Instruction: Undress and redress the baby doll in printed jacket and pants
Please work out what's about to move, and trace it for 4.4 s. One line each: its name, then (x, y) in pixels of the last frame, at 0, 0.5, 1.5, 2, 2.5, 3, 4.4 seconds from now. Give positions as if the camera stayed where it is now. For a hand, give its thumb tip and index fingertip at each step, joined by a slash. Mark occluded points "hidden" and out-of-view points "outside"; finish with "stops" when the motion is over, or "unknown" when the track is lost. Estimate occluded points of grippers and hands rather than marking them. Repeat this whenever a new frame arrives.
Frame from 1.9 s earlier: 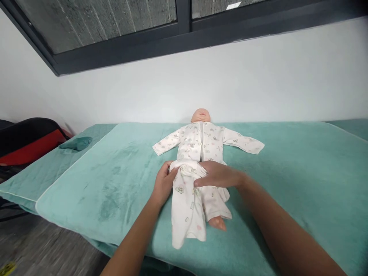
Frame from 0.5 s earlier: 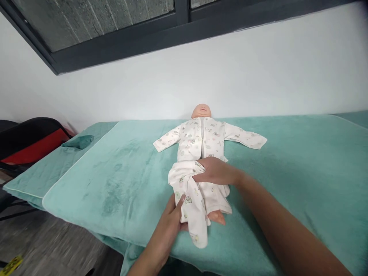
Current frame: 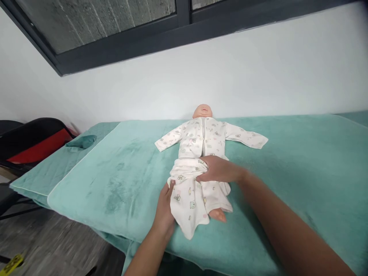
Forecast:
white printed baby pants: (195, 192) (196, 190) (197, 187) (198, 180) (200, 180) (202, 184) (201, 179)
white printed baby jacket: (203, 138) (203, 138) (203, 138) (203, 138) (203, 138) (204, 134) (200, 130)
left hand: (179, 180)/(183, 176) (185, 203)/(190, 197) (178, 177)/(177, 187) (176, 160)/(175, 166) (177, 160)/(177, 154) (195, 159)/(194, 148) (183, 164)/(179, 165)
right hand: (198, 180)/(194, 174) (196, 178)/(193, 173) (199, 168)/(193, 167) (198, 165)/(194, 165) (198, 157)/(200, 160) (209, 151)/(210, 154) (219, 162)/(220, 162)

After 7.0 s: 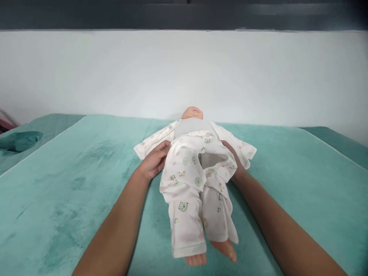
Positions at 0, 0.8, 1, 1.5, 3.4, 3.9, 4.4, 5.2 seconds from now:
white printed baby pants: (197, 184) (195, 185) (196, 185) (196, 186) (192, 186) (192, 177) (192, 178) (191, 182)
left hand: (175, 150)/(171, 149) (177, 146)/(175, 146) (176, 146)/(175, 146) (176, 144)/(175, 147) (178, 134)/(176, 137) (175, 122)/(173, 124) (178, 125)/(179, 127) (166, 159)/(171, 154)
right hand: (215, 151)/(213, 145) (211, 151)/(211, 145) (211, 150)/(214, 144) (213, 149)/(210, 146) (203, 131)/(206, 134) (203, 124)/(207, 128) (203, 125)/(207, 126) (219, 219)/(216, 205)

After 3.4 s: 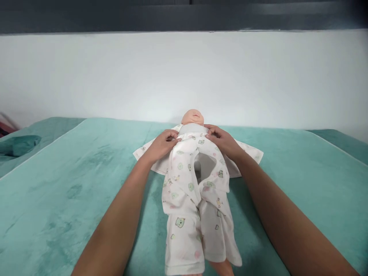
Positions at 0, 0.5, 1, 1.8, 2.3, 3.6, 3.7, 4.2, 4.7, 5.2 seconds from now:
white printed baby pants: (195, 195) (194, 184) (195, 185) (194, 192) (200, 205) (202, 215) (202, 215) (197, 190) (197, 186) (197, 182)
left hand: (180, 138)/(178, 142) (176, 126)/(175, 127) (180, 129)/(181, 131) (167, 165)/(172, 160) outside/(199, 254) (165, 196)/(170, 191) (165, 179)/(170, 174) (175, 136)/(180, 133) (177, 133)/(182, 133) (181, 130)/(181, 133)
right hand: (206, 135)/(209, 138) (207, 128)/(210, 132) (206, 129)/(210, 129) (227, 236)/(223, 220) outside (235, 219)/(228, 215) (224, 184)/(218, 175) (208, 130)/(206, 131) (207, 133)/(209, 136) (209, 130)/(210, 134)

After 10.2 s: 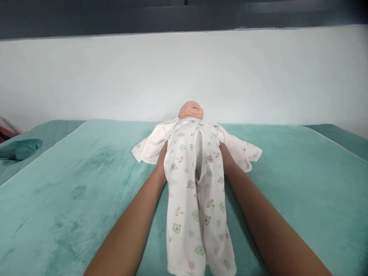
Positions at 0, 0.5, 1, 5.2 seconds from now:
white printed baby pants: (197, 193) (197, 194) (193, 188) (205, 188)

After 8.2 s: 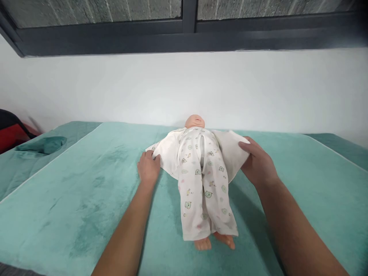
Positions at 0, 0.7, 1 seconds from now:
white printed baby jacket: (200, 150) (193, 150) (192, 149)
left hand: (157, 156)/(155, 155) (167, 148)/(170, 148) (185, 161)/(191, 161)
right hand: (238, 145)/(232, 145) (186, 133)/(182, 127) (191, 132)/(186, 129)

